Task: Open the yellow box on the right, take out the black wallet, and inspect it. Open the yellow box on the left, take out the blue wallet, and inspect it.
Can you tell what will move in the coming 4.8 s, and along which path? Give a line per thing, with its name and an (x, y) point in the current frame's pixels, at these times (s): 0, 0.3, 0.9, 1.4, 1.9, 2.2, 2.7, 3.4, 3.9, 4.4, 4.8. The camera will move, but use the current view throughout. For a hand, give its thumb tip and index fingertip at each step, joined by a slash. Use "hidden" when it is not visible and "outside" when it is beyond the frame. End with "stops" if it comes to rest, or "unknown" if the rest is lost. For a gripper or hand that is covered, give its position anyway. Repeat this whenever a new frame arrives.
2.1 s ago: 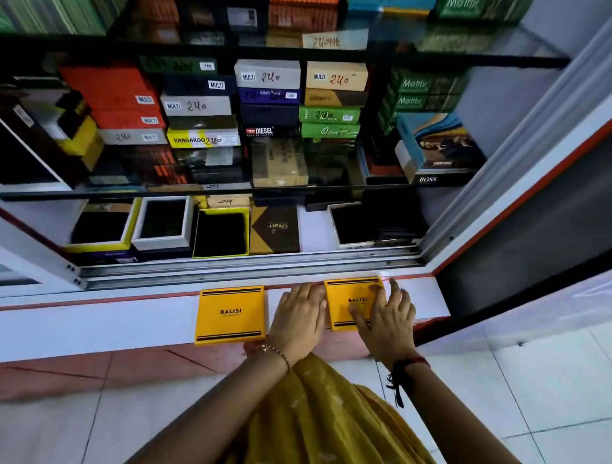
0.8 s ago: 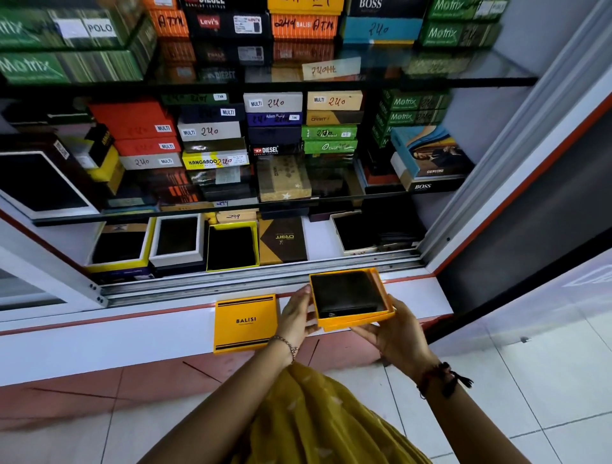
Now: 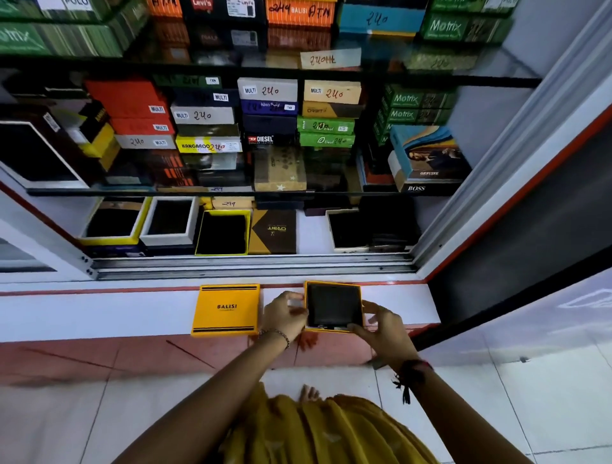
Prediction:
black zip wallet: (334, 305) (333, 305) (333, 295) (333, 273) (326, 273) (326, 264) (319, 282) (334, 302) (319, 308) stops
left hand: (306, 312)/(303, 301) (306, 314)/(301, 302) (308, 290)/(308, 296) (319, 277)/(316, 277) (294, 268)/(302, 278) (289, 265)/(339, 284) (285, 282)/(301, 281) (323, 318)/(306, 284) (282, 292)/(271, 261) (190, 289)/(186, 291) (198, 286)/(216, 298)
right hand: (350, 324)/(358, 300) (353, 307)/(354, 284) (351, 297)/(348, 285) (356, 269)/(354, 263) (374, 272)/(369, 276) (338, 295)/(333, 300) (378, 276)/(369, 282) (341, 320)/(338, 319) (321, 291)/(330, 274) (226, 308)/(253, 290) (199, 311)/(251, 293)

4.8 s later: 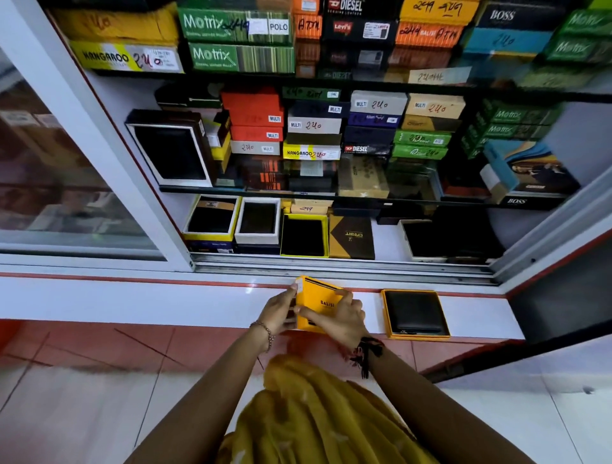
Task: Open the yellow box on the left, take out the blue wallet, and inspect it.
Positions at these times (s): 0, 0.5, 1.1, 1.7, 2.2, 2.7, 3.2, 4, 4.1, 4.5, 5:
yellow wallet box: (314, 306) (309, 302) (324, 311) (325, 324) stops
blue zip wallet: hidden (308, 298) (324, 308) (323, 294) (319, 267) (316, 268) (319, 266) (311, 291) (316, 285) (307, 266) (313, 297)
yellow BALISI box lid: (321, 303) (353, 294) hidden hidden hidden hidden hidden hidden hidden hidden hidden
left hand: (295, 283)/(306, 297) (281, 287)/(297, 294) (294, 304)/(298, 289) (307, 281)/(304, 291) (308, 273)/(308, 269) (310, 271)/(299, 264) (312, 272)/(302, 260) (284, 269)/(322, 271) (279, 275)/(308, 271) (288, 273)/(283, 259) (314, 301)/(297, 279)
right hand: (300, 307)/(337, 294) (363, 292)/(352, 293) (340, 323)/(353, 311) (346, 288)/(339, 288) (344, 260)/(350, 264) (327, 274)/(325, 283) (324, 281)/(322, 282) (336, 275)/(331, 277) (345, 269)/(338, 270) (340, 270)/(337, 273) (322, 306)/(322, 305)

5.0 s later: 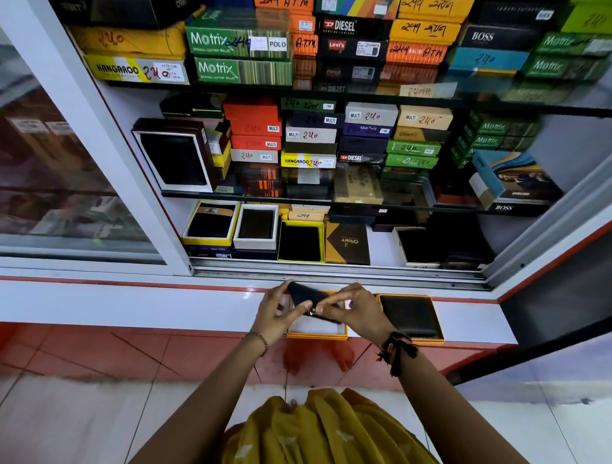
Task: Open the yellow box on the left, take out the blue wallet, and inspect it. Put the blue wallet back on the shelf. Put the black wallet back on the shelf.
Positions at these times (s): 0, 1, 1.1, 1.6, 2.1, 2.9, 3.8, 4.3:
yellow wallet box: (410, 319) (410, 319) (410, 319) (410, 319) (410, 319) (420, 320) (422, 149) (433, 144)
yellow wallet box: (318, 322) (333, 246) (335, 200) (316, 148) stops
black zip wallet: (410, 316) (410, 316) (410, 316) (410, 316) (410, 316) (415, 316) (409, 154) (417, 149)
blue zip wallet: (310, 299) (331, 246) (333, 204) (315, 154) stops
left hand: (310, 304)/(294, 283) (303, 245)/(295, 223) (303, 209)/(294, 182) (291, 162)/(278, 143) (301, 161)/(276, 134) (402, 318)/(386, 319) (385, 164)/(373, 147) (400, 163)/(382, 141)
right hand: (318, 308)/(318, 307) (358, 253)/(365, 241) (361, 217)/(372, 199) (336, 169)/(349, 150) (342, 170)/(358, 150) (439, 317)/(442, 318) (425, 167)/(432, 154) (438, 165)/(452, 151)

